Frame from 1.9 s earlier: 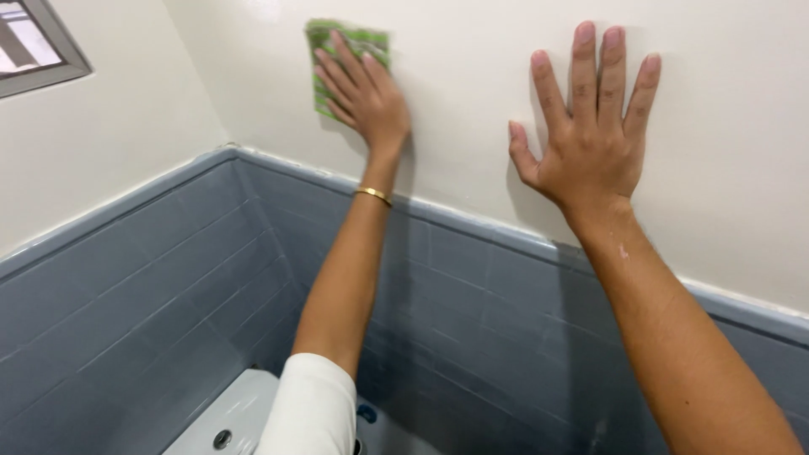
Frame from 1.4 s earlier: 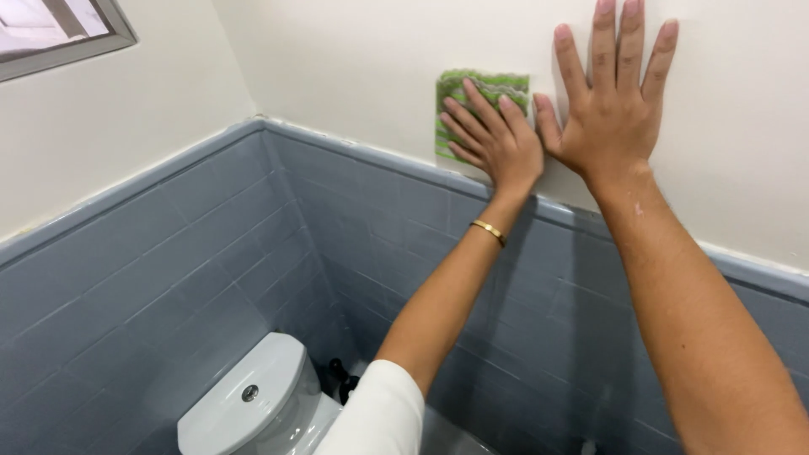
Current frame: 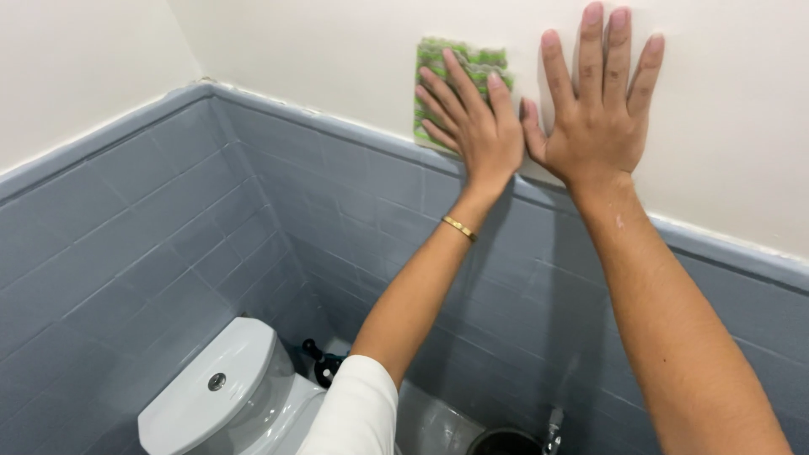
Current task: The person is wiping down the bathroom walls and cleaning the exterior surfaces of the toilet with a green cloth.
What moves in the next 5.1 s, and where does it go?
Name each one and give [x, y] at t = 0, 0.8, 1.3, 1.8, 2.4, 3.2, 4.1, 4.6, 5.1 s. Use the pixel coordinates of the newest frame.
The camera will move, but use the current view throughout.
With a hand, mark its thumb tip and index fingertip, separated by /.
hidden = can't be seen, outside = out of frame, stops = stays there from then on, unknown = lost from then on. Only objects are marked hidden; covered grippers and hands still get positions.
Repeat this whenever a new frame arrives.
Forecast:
green and grey striped cloth: [460, 91] [319, 65] [415, 92] [516, 112] [469, 99] [513, 85] [330, 70] [388, 72] [582, 133]
left hand: [498, 85]/[447, 57] [345, 58]/[295, 57] [448, 86]/[384, 77] [565, 112]/[484, 95] [500, 90]/[434, 82] [553, 84]/[484, 53] [353, 63]/[307, 58] [414, 66]/[361, 51] [621, 173]/[612, 104]
right hand: [528, 84]/[547, 31] [525, 84]/[541, 34] [526, 87]/[541, 35] [658, 98]/[667, 52] [655, 96]/[661, 52] [655, 97]/[666, 48] [645, 94]/[664, 55] [643, 97]/[670, 55] [625, 127]/[663, 71]

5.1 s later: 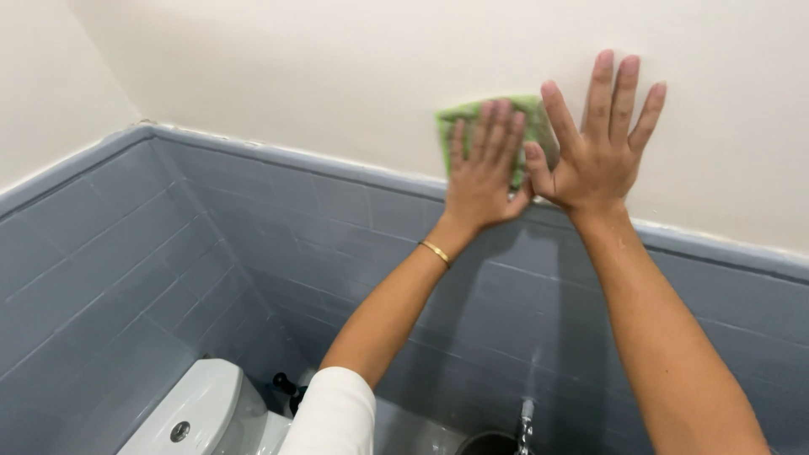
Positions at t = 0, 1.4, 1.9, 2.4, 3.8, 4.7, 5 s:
green and grey striped cloth: [496, 142] outside [344, 7] [509, 107] outside outside outside
left hand: [534, 173]/[515, 116] [387, 19]/outside [379, 15]/outside [550, 127]/[555, 73] outside outside outside
right hand: [525, 134]/[544, 86] [554, 146]/[588, 103] [553, 145]/[585, 99] [556, 172]/[587, 121] [638, 22]/outside outside outside

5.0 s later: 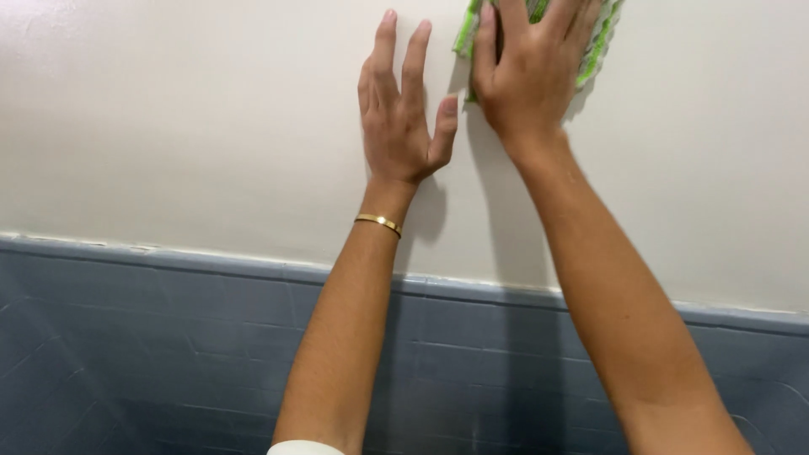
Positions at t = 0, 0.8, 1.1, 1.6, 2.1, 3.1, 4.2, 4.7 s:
green and grey striped cloth: [537, 35] [490, 55] [509, 47] [620, 67] [617, 75] [587, 86] [606, 91] [583, 103]
left hand: [451, 92]/[426, 30] [441, 99]/[402, 34] [456, 120]/[422, 59] [422, 146]/[417, 98] [419, 142]/[412, 91] [525, 143]/[508, 112] [547, 167]/[561, 135] [534, 165]/[541, 131]
right hand: [487, 10]/outside [440, 71]/[440, 17] [450, 55]/[463, 0] [568, 60]/[610, 16] [548, 82]/[594, 37] [528, 112]/[544, 86] [581, 106]/[575, 90] [589, 104]/[583, 101]

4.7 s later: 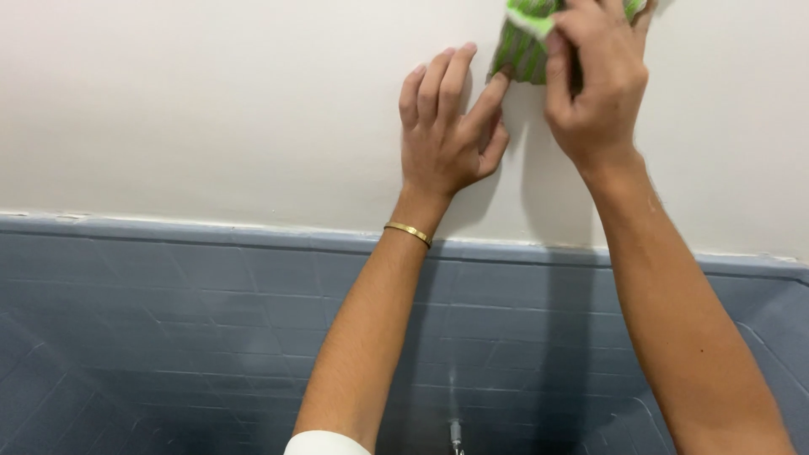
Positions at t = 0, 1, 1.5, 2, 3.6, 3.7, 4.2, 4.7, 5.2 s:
green and grey striped cloth: [550, 32] [542, 45] [532, 45] [548, 60] hidden hidden outside [570, 3] [514, 77]
left hand: [498, 108]/[505, 67] [479, 107]/[484, 67] [501, 86]/[485, 74] [488, 78]/[477, 65] [476, 99]/[483, 45] [482, 104]/[483, 52] [489, 126]/[487, 74] [475, 113]/[461, 57] [405, 142]/[386, 90]
right hand: [555, 32]/[548, 28] [573, 50]/[538, 8] unknown

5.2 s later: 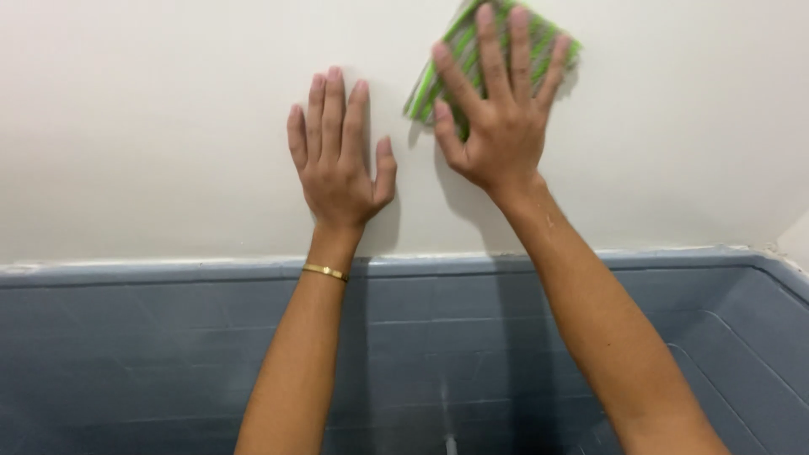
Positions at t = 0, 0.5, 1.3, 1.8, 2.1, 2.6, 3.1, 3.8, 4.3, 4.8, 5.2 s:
green and grey striped cloth: [493, 66] [486, 107] [464, 184] [467, 182] [470, 178] [479, 177] [479, 179] [516, 182] [526, 188] [569, 180] [581, 179]
left hand: [385, 136]/[364, 84] [396, 104]/[384, 53] [394, 123]/[389, 82] [393, 127]/[389, 90] [392, 130]/[388, 91] [391, 159]/[387, 122] [389, 158]/[385, 122] [441, 195]/[451, 155] [442, 191]/[450, 155] [501, 192]/[497, 153] [532, 200]/[498, 151]
right hand: [439, 90]/[441, 41] [431, 136]/[428, 97] [423, 221]/[405, 192] [422, 215]/[409, 186] [424, 206]/[414, 178] [434, 200]/[432, 169] [436, 201]/[433, 170] [470, 193]/[488, 161] [478, 207]/[486, 175] [531, 188]/[565, 160] [545, 184]/[588, 154]

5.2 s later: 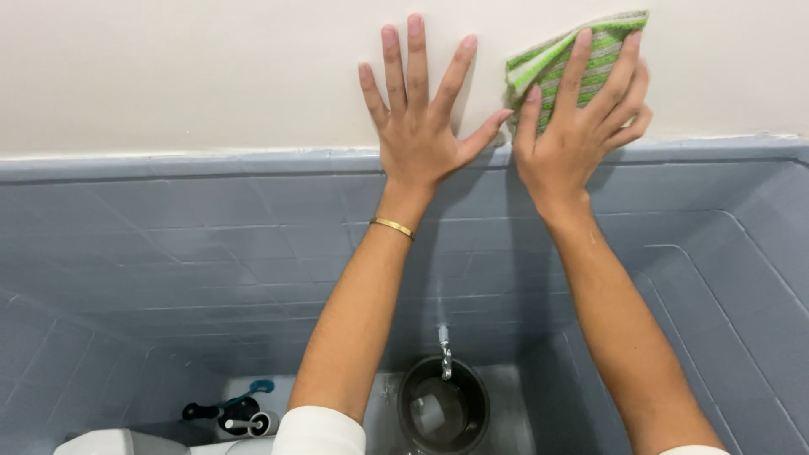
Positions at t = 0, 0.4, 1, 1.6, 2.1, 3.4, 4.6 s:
green and grey striped cloth: [575, 73] [574, 78] [606, 78] [599, 76] [613, 61] [637, 67] [721, 61]
left hand: [514, 103]/[470, 39] [492, 94]/[469, 41] [482, 91]/[469, 40] [479, 92]/[467, 42] [477, 95]/[466, 44] [494, 96]/[488, 41] [617, 80]/[638, 23]
right hand: [532, 83]/[584, 38] [542, 105]/[558, 95] [572, 69]/[591, 24] [559, 86]/[566, 66] [548, 73]/[577, 26] [579, 78]/[619, 31] [659, 63]/[719, 14]

